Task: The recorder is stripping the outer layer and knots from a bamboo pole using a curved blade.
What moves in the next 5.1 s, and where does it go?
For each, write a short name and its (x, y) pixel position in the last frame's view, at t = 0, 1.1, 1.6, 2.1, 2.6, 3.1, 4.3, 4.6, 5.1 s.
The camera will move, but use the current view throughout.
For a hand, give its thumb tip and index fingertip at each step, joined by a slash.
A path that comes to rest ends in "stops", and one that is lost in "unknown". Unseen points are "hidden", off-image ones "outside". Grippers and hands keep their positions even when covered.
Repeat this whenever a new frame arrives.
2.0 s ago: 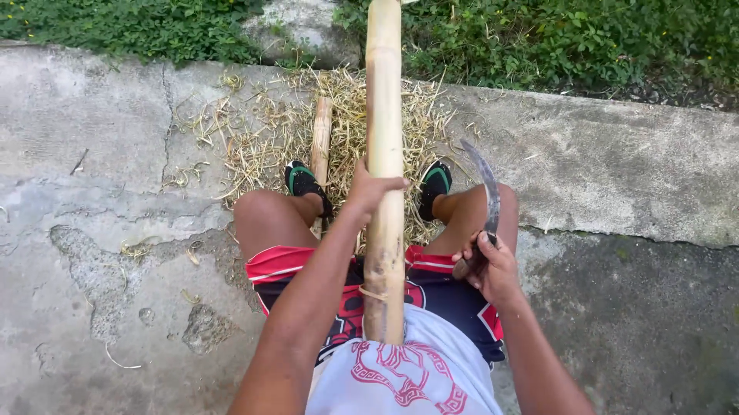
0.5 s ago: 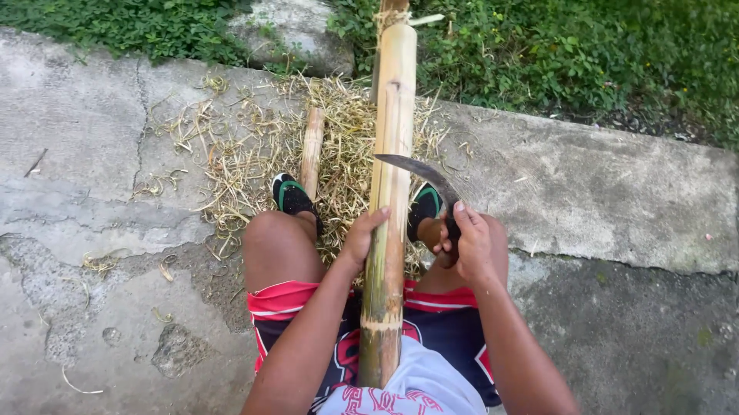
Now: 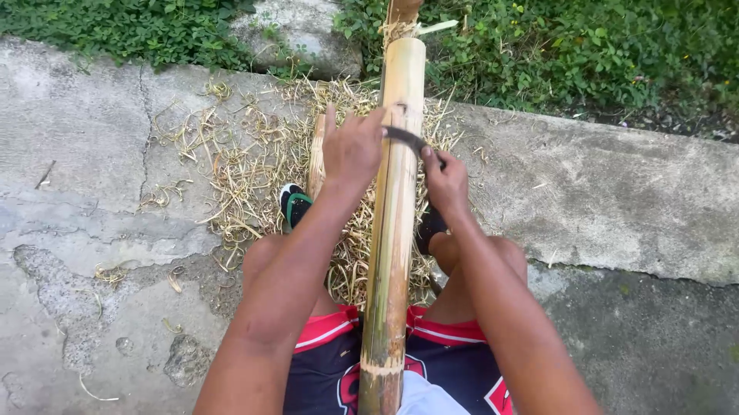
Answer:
curved sickle blade: (416, 143) (414, 168) (407, 222) (409, 105) (401, 175) (400, 250) (406, 201) (406, 260) (411, 118)
left hand: (384, 124)/(382, 115) (383, 151)/(368, 169) (372, 214)/(362, 220) (378, 93)/(367, 96) (373, 171)/(357, 179) (364, 248)/(356, 250) (375, 191)/(366, 192) (374, 260)/(360, 261) (378, 105)/(374, 115)
right hand: (426, 149)/(427, 173) (419, 172)/(429, 192) (416, 223)/(426, 238) (413, 107)/(430, 128) (412, 179)/(421, 194) (411, 249)/(419, 258) (412, 206)/(415, 218) (412, 268)/(418, 278) (419, 123)/(425, 140)

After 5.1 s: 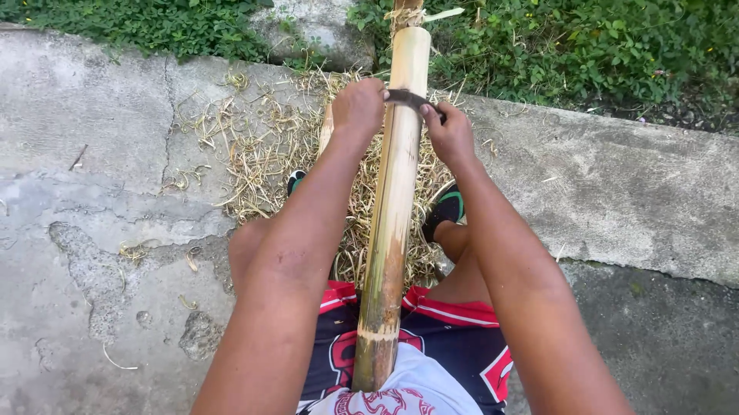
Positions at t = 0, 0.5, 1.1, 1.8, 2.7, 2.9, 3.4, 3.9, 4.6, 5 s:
curved sickle blade: (417, 101) (415, 131) (398, 270) (404, 145) (403, 164) (404, 152) (402, 248) (404, 310) (408, 170) (401, 258)
left hand: (384, 88)/(380, 98) (386, 121)/(373, 130) (361, 272)/(354, 277) (363, 138)/(365, 152) (365, 162)/(366, 164) (368, 145)/(370, 148) (360, 241)/(363, 239) (362, 311)/(361, 309) (374, 164)/(365, 168) (366, 253)/(356, 259)
right hand: (424, 107)/(431, 125) (423, 137)/(427, 154) (404, 279)/(409, 279) (410, 147)/(423, 160) (414, 167)/(422, 180) (409, 155)/(422, 165) (407, 252)/(422, 256) (417, 313)/(418, 312) (415, 177)/(422, 183) (407, 261)/(418, 266)

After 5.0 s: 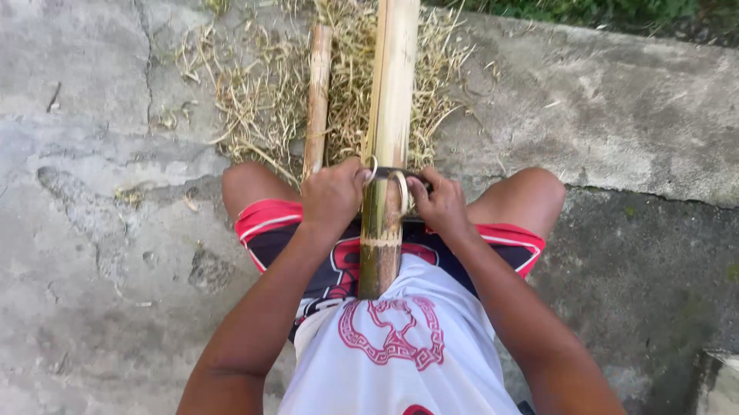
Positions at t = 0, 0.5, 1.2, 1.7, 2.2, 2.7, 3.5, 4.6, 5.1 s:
long thick bamboo pole: (390, 144) (390, 144) (390, 144) (395, 149) (402, 144) (383, 157) stops
curved sickle blade: (403, 175) (409, 117) (409, 196) (471, 153) (455, 123) (419, 101) (406, 235) (405, 209) (414, 92)
left hand: (369, 169)/(357, 176) (385, 109)/(369, 121) (376, 189)/(365, 199) (413, 225)/(366, 180) (399, 228)/(394, 200) (388, 79)/(382, 77) (370, 220)/(364, 228) (364, 203)/(352, 207) (379, 94)/(366, 98)
right hand: (409, 179)/(419, 187) (417, 123)/(423, 138) (417, 199)/(423, 204) (485, 174)/(468, 192) (479, 142)/(461, 162) (428, 106)/(427, 121) (417, 231)/(425, 235) (412, 213)/(430, 225) (420, 93)/(434, 109)

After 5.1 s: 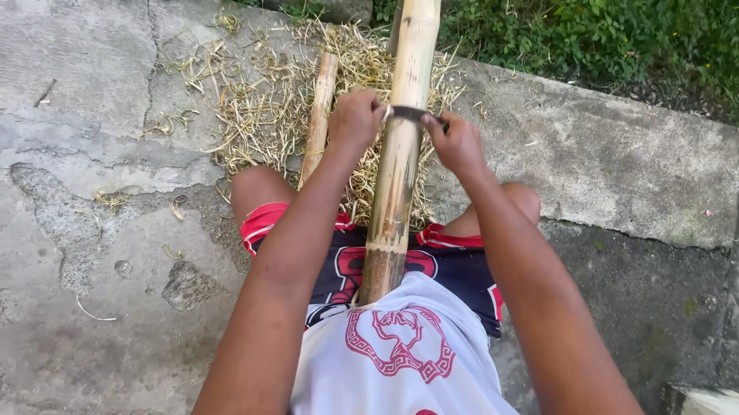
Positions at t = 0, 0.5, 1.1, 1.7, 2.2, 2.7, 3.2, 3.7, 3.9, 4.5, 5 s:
curved sickle blade: (418, 115) (411, 178) (415, 128) (407, 187) (419, 164) (415, 174) (416, 200) (422, 153) (417, 179) (415, 151) (411, 224)
left hand: (385, 114)/(373, 116) (375, 171)/(361, 177) (383, 126)/(374, 130) (372, 185)/(362, 186) (384, 154)/(375, 164) (385, 167)/(373, 173) (384, 190)/(373, 198) (397, 138)/(384, 144) (392, 167)/(381, 173) (379, 137)/(374, 148) (376, 216)/(368, 220)
right hand: (424, 116)/(434, 133) (415, 181)/(431, 193) (421, 131)/(435, 146) (412, 193)/(432, 203) (428, 166)/(435, 177) (421, 179)/(432, 190) (425, 203)/(429, 212) (427, 160)/(428, 175) (423, 186)/(430, 197) (421, 158)/(425, 170) (419, 228)/(432, 239)

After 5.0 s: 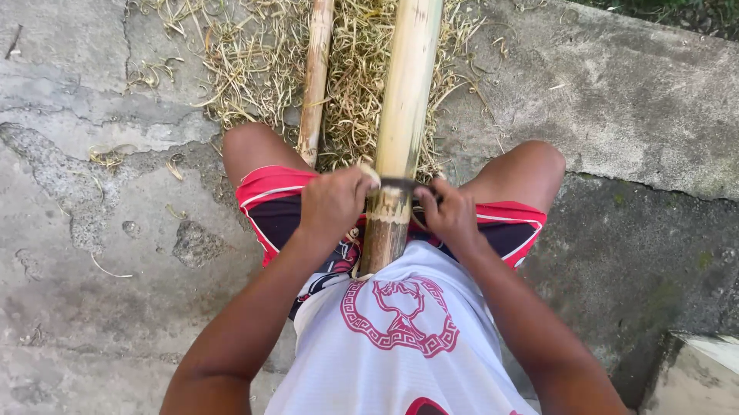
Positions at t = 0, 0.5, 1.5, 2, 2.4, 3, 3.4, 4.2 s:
curved sickle blade: (410, 186) (479, 134) (428, 43) (423, 102) (416, 205) (421, 96) (416, 185) (427, 75)
left hand: (371, 178)/(364, 182) (405, 191)/(363, 159) (393, 40)/(386, 29) (381, 93)/(376, 103) (374, 200)/(368, 206) (381, 92)/(380, 99) (379, 180)/(373, 185) (389, 64)/(390, 72)
right hand: (420, 189)/(433, 200) (495, 158)/(475, 177) (436, 46)/(449, 67) (431, 106)/(447, 117) (427, 207)/(443, 213) (428, 101)/(449, 115) (424, 191)/(447, 200) (436, 81)/(451, 96)

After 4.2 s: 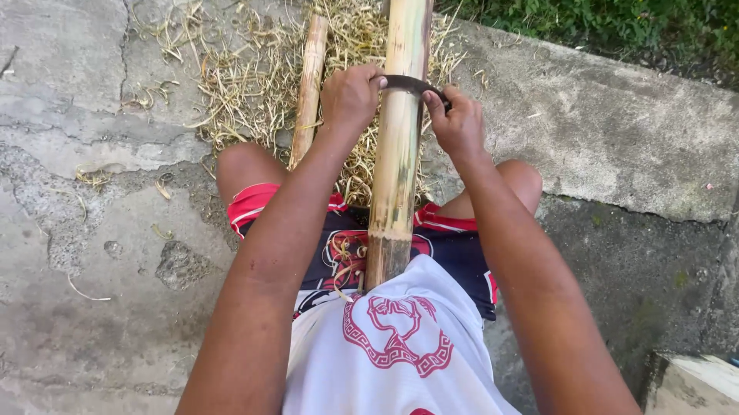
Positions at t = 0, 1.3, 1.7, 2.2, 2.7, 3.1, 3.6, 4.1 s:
curved sickle blade: (417, 86) (418, 94) (412, 160) (409, 181) (421, 88) (422, 125) (405, 250) (419, 123)
left hand: (382, 75)/(382, 83) (386, 78)/(378, 89) (377, 148)/(370, 155) (376, 176)/(371, 182) (394, 69)/(379, 80) (392, 109)/(380, 120) (373, 257)/(365, 260) (395, 105)/(381, 113)
right hand: (426, 92)/(440, 107) (426, 98)/(433, 115) (421, 163)/(428, 172) (417, 184)/(422, 187) (428, 95)/(430, 114) (428, 131)/(431, 145) (419, 242)/(423, 244) (426, 131)/(426, 144)

